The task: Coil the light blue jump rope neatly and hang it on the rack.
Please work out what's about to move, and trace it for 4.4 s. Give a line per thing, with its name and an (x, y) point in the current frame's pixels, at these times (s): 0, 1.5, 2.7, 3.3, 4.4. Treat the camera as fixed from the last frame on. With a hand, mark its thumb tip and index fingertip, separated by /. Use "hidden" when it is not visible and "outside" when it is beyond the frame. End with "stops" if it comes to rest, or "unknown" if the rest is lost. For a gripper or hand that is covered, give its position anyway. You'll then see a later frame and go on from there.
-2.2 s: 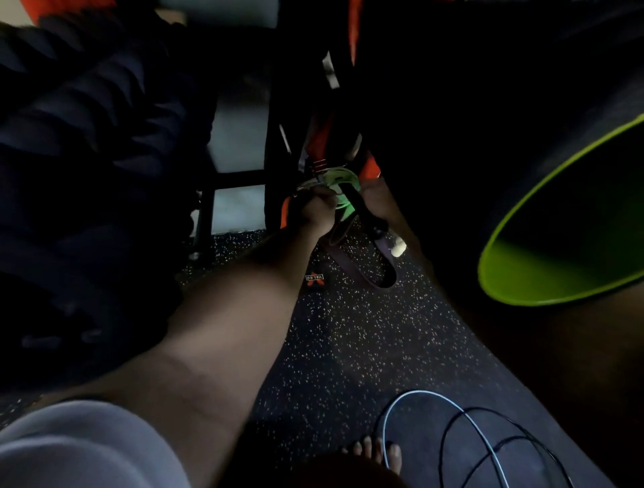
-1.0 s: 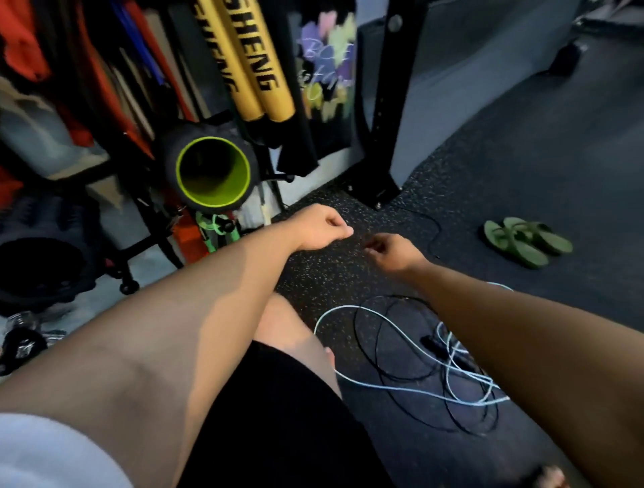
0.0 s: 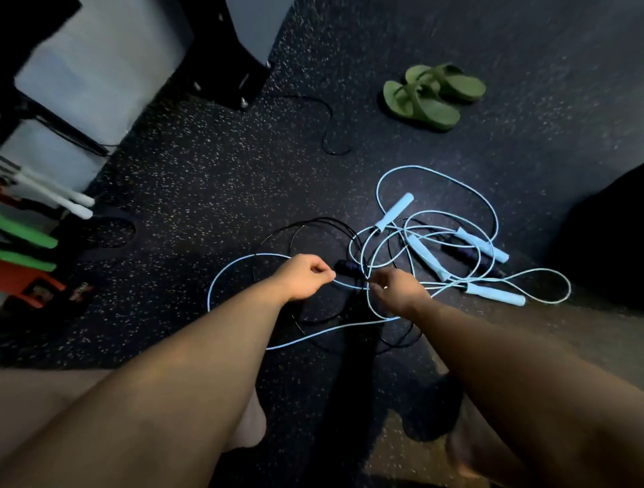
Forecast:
light blue jump rope: (418, 231) (407, 240) (383, 166) (351, 166) (380, 184)
left hand: (334, 275)/(329, 277) (341, 236)/(341, 242) outside/(452, 120) outside/(413, 47) outside/(477, 175)
right hand: (372, 287)/(369, 288) (441, 236)/(434, 252) (437, 72)/(441, 90) (390, 178)/(388, 178) (435, 88)/(463, 93)

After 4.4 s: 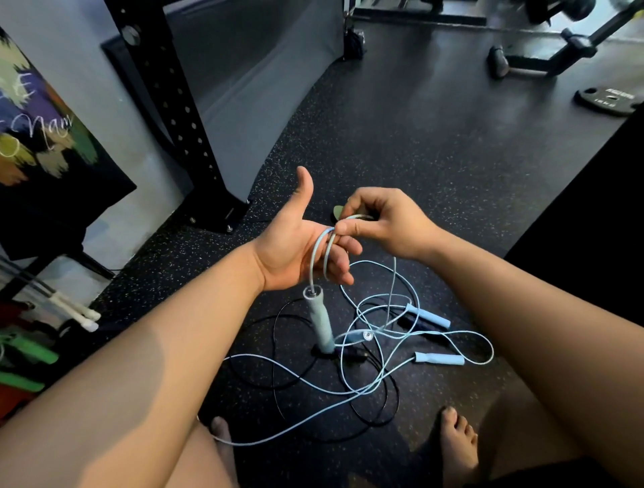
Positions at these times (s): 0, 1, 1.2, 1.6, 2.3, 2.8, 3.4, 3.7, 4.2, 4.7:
light blue jump rope: (327, 272) (304, 257) (315, 270) (319, 276) (308, 247) (306, 243) (322, 251) (278, 223) (317, 261) (326, 250)
left hand: (307, 171)/(357, 258) (242, 166)/(308, 201) (295, 178)/(359, 250) (282, 170)/(352, 257) (211, 160)/(311, 181) (206, 154)/(311, 185) (231, 155)/(333, 195) (175, 147)/(287, 161) (289, 171)/(355, 241) (264, 154)/(350, 228)
right hand: (335, 226)/(349, 226) (321, 264)/(335, 277) (325, 243)/(340, 249) (340, 223)/(359, 245) (348, 276)/(346, 280) (343, 269)/(346, 278) (369, 256)/(374, 268) (342, 260)/(364, 273) (343, 214)/(341, 223) (355, 225)/(360, 248)

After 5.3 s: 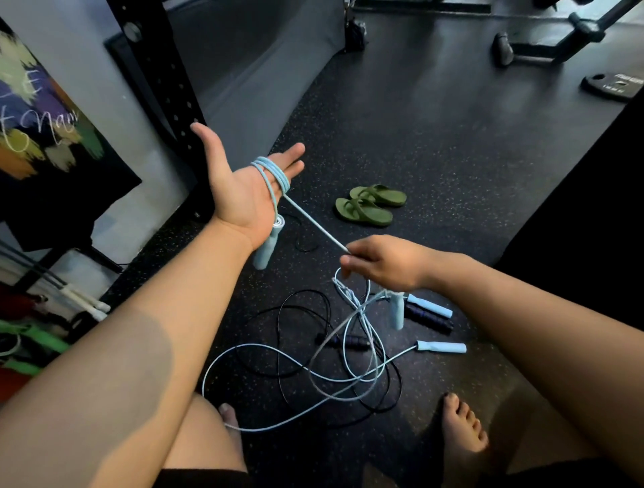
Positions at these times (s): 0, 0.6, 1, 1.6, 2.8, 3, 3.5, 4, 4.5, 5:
light blue jump rope: (282, 206) (335, 259) (321, 225) (309, 214) (319, 232) (321, 233) (306, 213) (308, 217) stops
left hand: (204, 133)/(299, 151) (320, 173)/(353, 269) (246, 132)/(323, 204) (221, 125)/(308, 183) (289, 140)/(331, 217) (301, 146)/(334, 218) (249, 123)/(305, 185) (258, 122)/(313, 191) (259, 123)/(312, 191) (264, 125)/(313, 196)
right hand: (340, 258)/(350, 274) (354, 203)/(366, 217) (355, 238)/(377, 247) (395, 273)/(385, 262) (383, 193)/(377, 224) (374, 202)/(371, 234) (384, 252)/(388, 250) (391, 244)/(397, 241) (405, 245)/(381, 240) (398, 239)/(380, 224)

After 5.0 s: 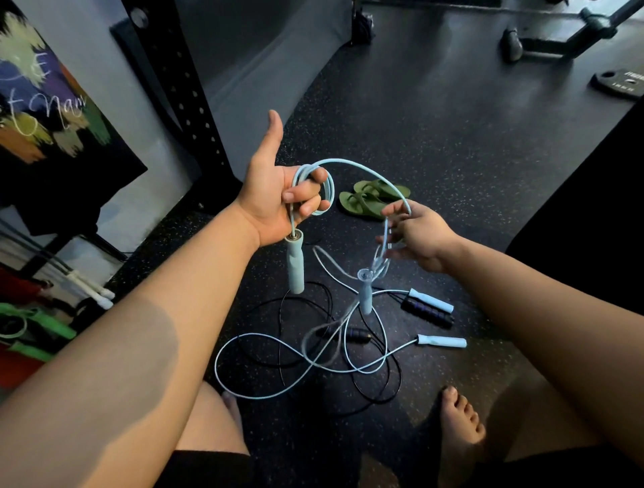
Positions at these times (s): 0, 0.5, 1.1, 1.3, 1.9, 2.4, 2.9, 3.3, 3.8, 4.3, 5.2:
light blue jump rope: (317, 207) (318, 209) (324, 227) (325, 226) (321, 216) (322, 218) (337, 233) (326, 216) (328, 228) (341, 241) (330, 213)
left hand: (274, 111)/(321, 184) (285, 116)/(328, 192) (303, 127)/(338, 208) (301, 125)/(340, 204) (290, 118)/(335, 194) (296, 122)/(336, 199) (304, 127)/(350, 210) (251, 128)/(353, 163) (306, 141)/(352, 218) (347, 159)/(364, 239) (247, 119)/(345, 162)
right hand: (403, 231)/(385, 216) (394, 209)/(383, 204) (363, 231)/(369, 238) (363, 226)/(369, 251) (393, 196)/(379, 194) (375, 206)/(376, 224) (368, 200)/(371, 216) (347, 250)/(344, 255) (352, 228)/(358, 231) (347, 235)/(356, 229) (358, 235)/(354, 243)

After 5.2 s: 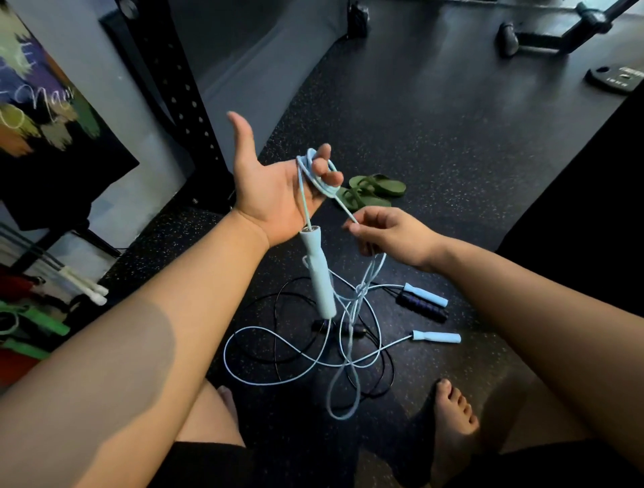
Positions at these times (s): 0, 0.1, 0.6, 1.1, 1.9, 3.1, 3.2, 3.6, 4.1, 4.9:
light blue jump rope: (322, 206) (317, 205) (327, 228) (337, 231) (316, 202) (256, 193) (252, 191) (280, 195) (309, 197) (310, 195)
left hand: (237, 110)/(336, 154) (234, 115)/(332, 145) (318, 140)/(350, 228) (314, 129)/(336, 221) (242, 113)/(307, 168) (179, 127)/(231, 158) (170, 125)/(223, 153) (220, 117)/(265, 159) (260, 111)/(301, 165) (252, 104)/(302, 166)
right hand: (351, 229)/(347, 236) (348, 240)/(346, 249) (346, 221)/(349, 221) (354, 221)/(376, 228) (363, 229)/(384, 218) (411, 240)/(417, 249) (410, 241)/(418, 247) (377, 235)/(377, 260) (343, 284)/(346, 285) (333, 261)/(330, 274)

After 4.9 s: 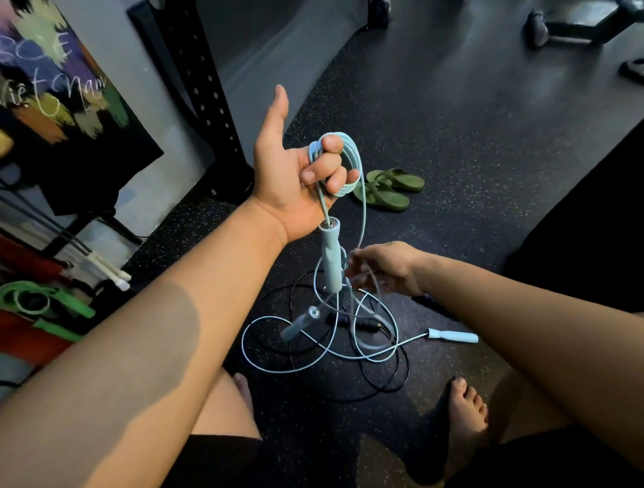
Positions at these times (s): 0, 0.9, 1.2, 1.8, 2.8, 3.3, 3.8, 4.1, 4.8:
light blue jump rope: (335, 186) (329, 187) (318, 184) (326, 189) (313, 197) (303, 185) (316, 217) (332, 213) (327, 228)
left hand: (284, 91)/(332, 155) (272, 95)/(319, 159) (264, 90)/(312, 154) (263, 88)/(320, 157) (280, 97)/(312, 173) (226, 89)/(311, 127) (326, 149)/(336, 219) (344, 179)/(337, 202) (333, 148)/(330, 214)
right hand: (353, 253)/(350, 267) (407, 241)/(387, 221) (413, 243)/(399, 232) (358, 252)/(360, 240) (403, 177)/(388, 181) (352, 236)/(353, 243) (356, 188)/(352, 197) (390, 195)/(387, 212) (398, 221)/(399, 237)

